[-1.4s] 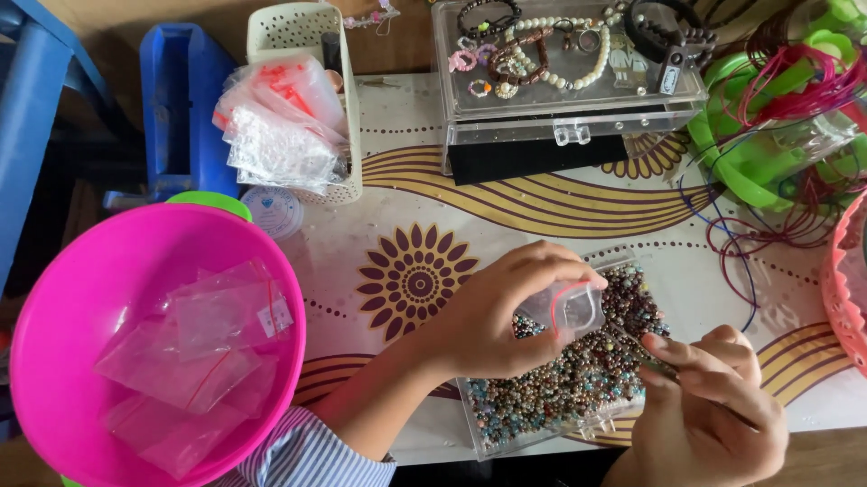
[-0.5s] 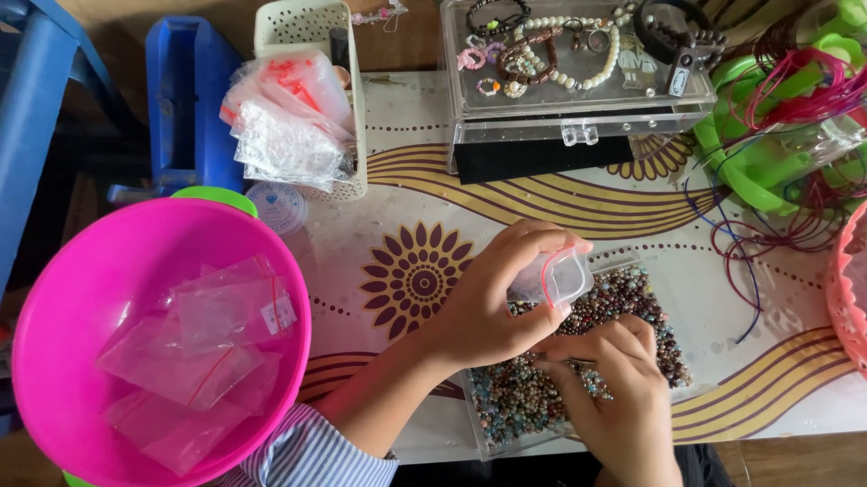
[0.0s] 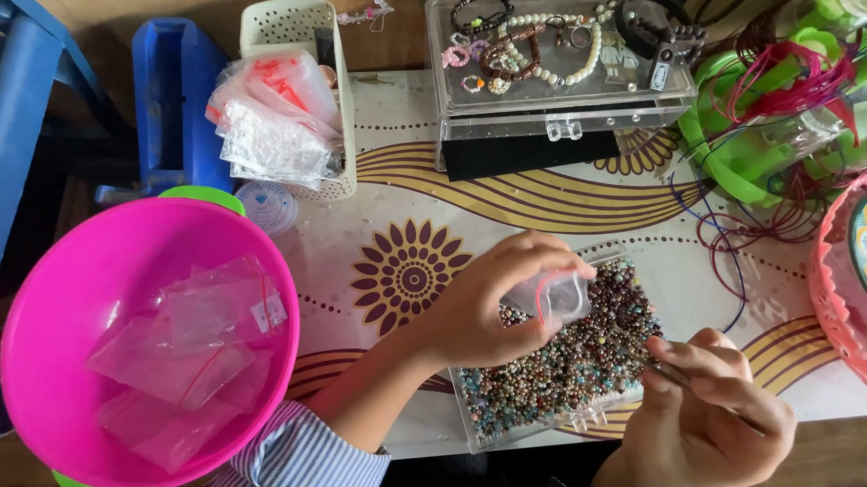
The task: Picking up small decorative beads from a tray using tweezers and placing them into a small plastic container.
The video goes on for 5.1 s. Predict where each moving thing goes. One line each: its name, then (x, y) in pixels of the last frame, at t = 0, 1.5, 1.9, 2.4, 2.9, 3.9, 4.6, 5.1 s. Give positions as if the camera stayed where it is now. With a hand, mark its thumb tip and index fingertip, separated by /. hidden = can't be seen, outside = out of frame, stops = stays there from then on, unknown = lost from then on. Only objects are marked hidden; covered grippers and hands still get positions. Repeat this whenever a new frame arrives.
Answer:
small clear zip bag with red seal: (553, 295) (546, 279) (550, 287) (543, 277) (544, 281) (548, 287) (539, 271) (537, 267)
metal tweezers: (668, 371) (560, 339) (631, 367) (589, 367) (586, 367) (688, 375) (568, 339) (647, 354)
left hand: (551, 322)/(587, 274) (541, 305)/(575, 252) (543, 313)/(575, 256) (541, 305)/(572, 251) (542, 309)/(574, 257) (542, 313)/(573, 257) (534, 300)/(568, 241) (543, 296)/(565, 237)
right hand: (655, 359)/(704, 388) (537, 334)/(550, 330) (618, 351)/(644, 384) (565, 375)/(557, 363) (564, 374)/(564, 374) (686, 363)/(749, 397) (539, 339)/(547, 336) (625, 340)/(659, 359)

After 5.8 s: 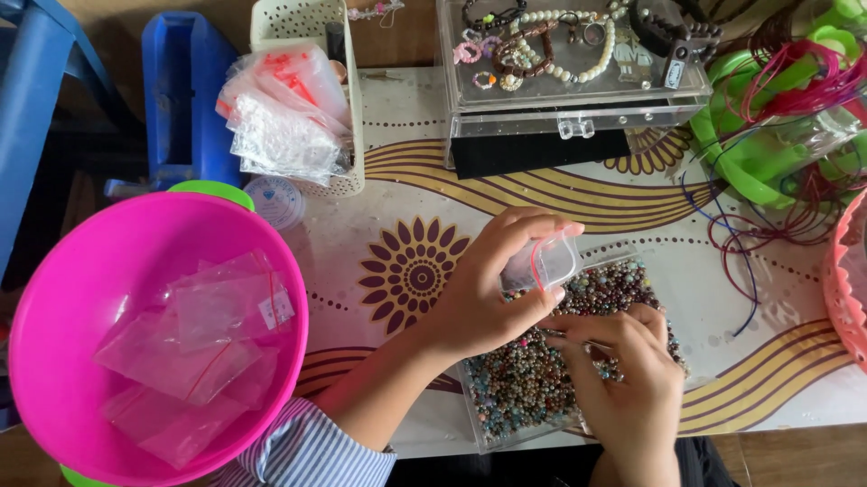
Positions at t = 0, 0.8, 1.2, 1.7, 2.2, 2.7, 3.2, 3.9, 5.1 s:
small clear zip bag with red seal: (543, 264) (545, 264) (561, 281) (538, 260) (540, 263) (543, 265) stops
metal tweezers: (576, 338) (580, 331) (625, 352) (590, 334) (585, 368) (555, 346) (554, 345) (553, 349) (559, 340)
left hand: (554, 288)/(574, 230) (550, 288)/(577, 230) (558, 312)/(592, 252) (549, 287)/(566, 224) (551, 288)/(569, 227) (550, 289)/(567, 229) (551, 290)/(575, 233) stops
right hand: (560, 330)/(565, 339) (555, 332)/(566, 329) (614, 348)/(638, 367) (583, 335)/(595, 337) (568, 367)/(559, 367) (539, 338)/(534, 336) (536, 342)/(533, 338) (537, 343)/(531, 343) (547, 336)/(541, 332)

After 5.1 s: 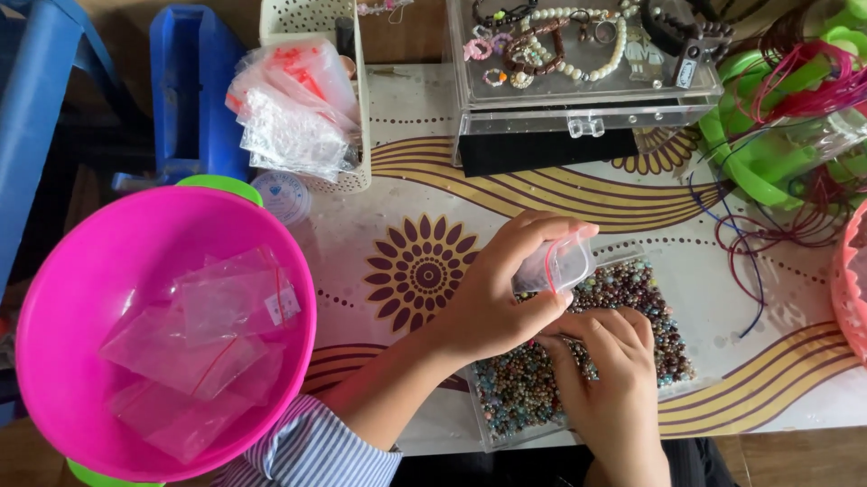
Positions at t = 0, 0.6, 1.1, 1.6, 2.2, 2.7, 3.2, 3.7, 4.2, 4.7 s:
small clear zip bag with red seal: (557, 265) (571, 285) (532, 244) (542, 254) (537, 248) (542, 250) (549, 269) (574, 281) (540, 246) (588, 309)
metal tweezers: (566, 338) (657, 329) (557, 336) (592, 342) (559, 338) (569, 336) (561, 344) (692, 368) (542, 340) (666, 356)
left hand: (559, 291)/(583, 232) (565, 312)/(606, 254) (539, 267)/(560, 211) (548, 280)/(574, 221) (546, 275)/(570, 211) (552, 285)/(576, 212) (547, 292)/(587, 253) (566, 307)/(608, 258) (552, 275)/(566, 201) (575, 331)/(626, 290)
right hand: (555, 334)/(549, 330) (655, 317)/(673, 344) (541, 327)/(535, 328) (585, 333)/(581, 349) (550, 339)/(542, 328) (561, 333)/(558, 340) (546, 340)/(543, 342) (705, 358)/(759, 393) (533, 336)/(526, 330) (665, 342)/(695, 375)

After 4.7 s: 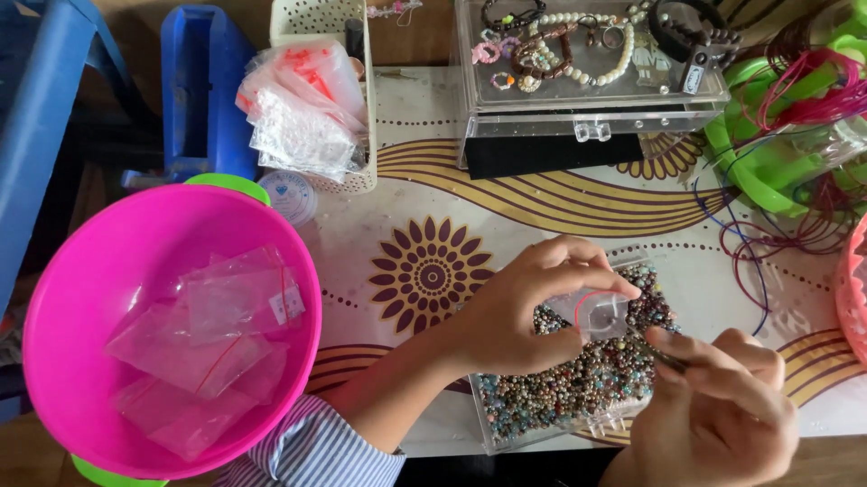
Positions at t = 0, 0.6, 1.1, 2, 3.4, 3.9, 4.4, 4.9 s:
small clear zip bag with red seal: (592, 313) (562, 269) (585, 301) (561, 267) (564, 273) (568, 281) (569, 281) (575, 291)
metal tweezers: (669, 361) (579, 335) (675, 378) (577, 335) (601, 355) (628, 341) (584, 344) (694, 358)
left hand: (578, 335)/(630, 294) (559, 298)/(599, 242) (571, 320)/(622, 277) (558, 296)/(598, 240) (559, 298)/(599, 245) (560, 307)/(604, 259) (561, 308)/(608, 260) (568, 316)/(609, 272)
right hand: (668, 347)/(698, 381) (576, 336)/(568, 323) (675, 359)/(702, 392) (569, 331)/(562, 329) (596, 341)/(594, 355) (622, 338)/(622, 340) (576, 341)/(569, 346) (714, 354)/(747, 383)

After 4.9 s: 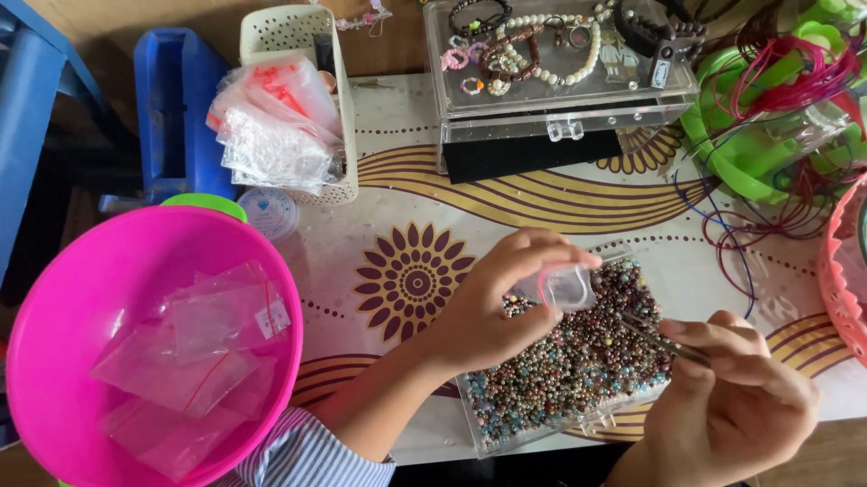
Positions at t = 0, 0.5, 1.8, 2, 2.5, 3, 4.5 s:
small clear zip bag with red seal: (558, 287) (543, 268) (548, 273) (567, 294) (545, 271) (549, 273) (577, 315)
metal tweezers: (677, 348) (572, 326) (579, 331) (640, 363) (580, 329) (583, 335) (647, 353)
left hand: (552, 311)/(590, 266) (540, 292)/(577, 239) (543, 296)/(581, 245) (557, 314)/(597, 271) (541, 291)/(580, 243) (541, 295)/(582, 248) (576, 332)/(613, 294)
right hand: (697, 343)/(730, 370) (570, 321)/(556, 321) (582, 327)/(568, 321) (652, 350)/(666, 386) (578, 329)/(566, 323) (588, 330)/(581, 338) (650, 350)/(662, 372)

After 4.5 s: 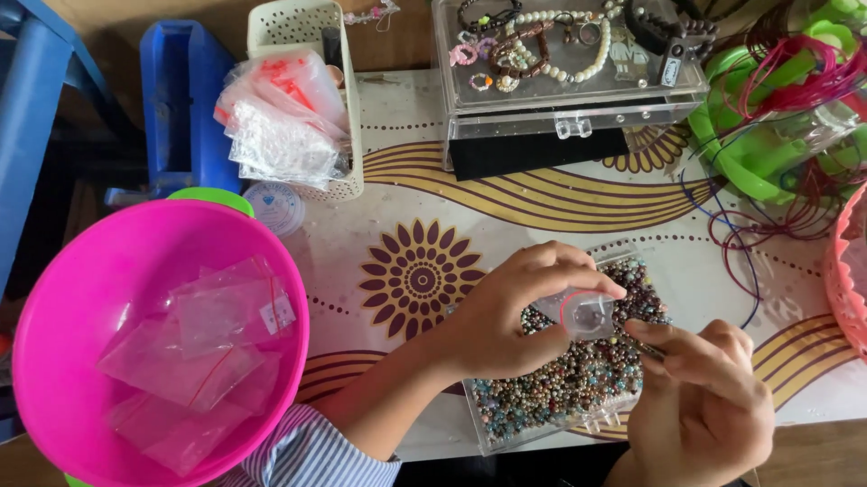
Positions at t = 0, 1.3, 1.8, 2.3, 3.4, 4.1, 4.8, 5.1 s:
small clear zip bag with red seal: (580, 313) (555, 272) (558, 274) (572, 296) (556, 278) (568, 295) (564, 291) (584, 330)
metal tweezers: (650, 350) (571, 354) (583, 356) (689, 364) (562, 359) (653, 345) (592, 352) (671, 368)
left hand: (579, 330)/(616, 292) (545, 293)/(584, 243) (547, 296)/(587, 248) (555, 318)/(604, 271) (544, 300)/(586, 248) (560, 318)/(602, 269) (557, 311)/(597, 264) (571, 346)/(622, 311)
right hand: (654, 347)/(665, 370) (570, 347)/(559, 348) (578, 353)/(568, 354) (706, 364)/(754, 403) (559, 354)/(547, 355) (641, 341)/(660, 343) (588, 344)/(581, 353) (673, 351)/(707, 382)

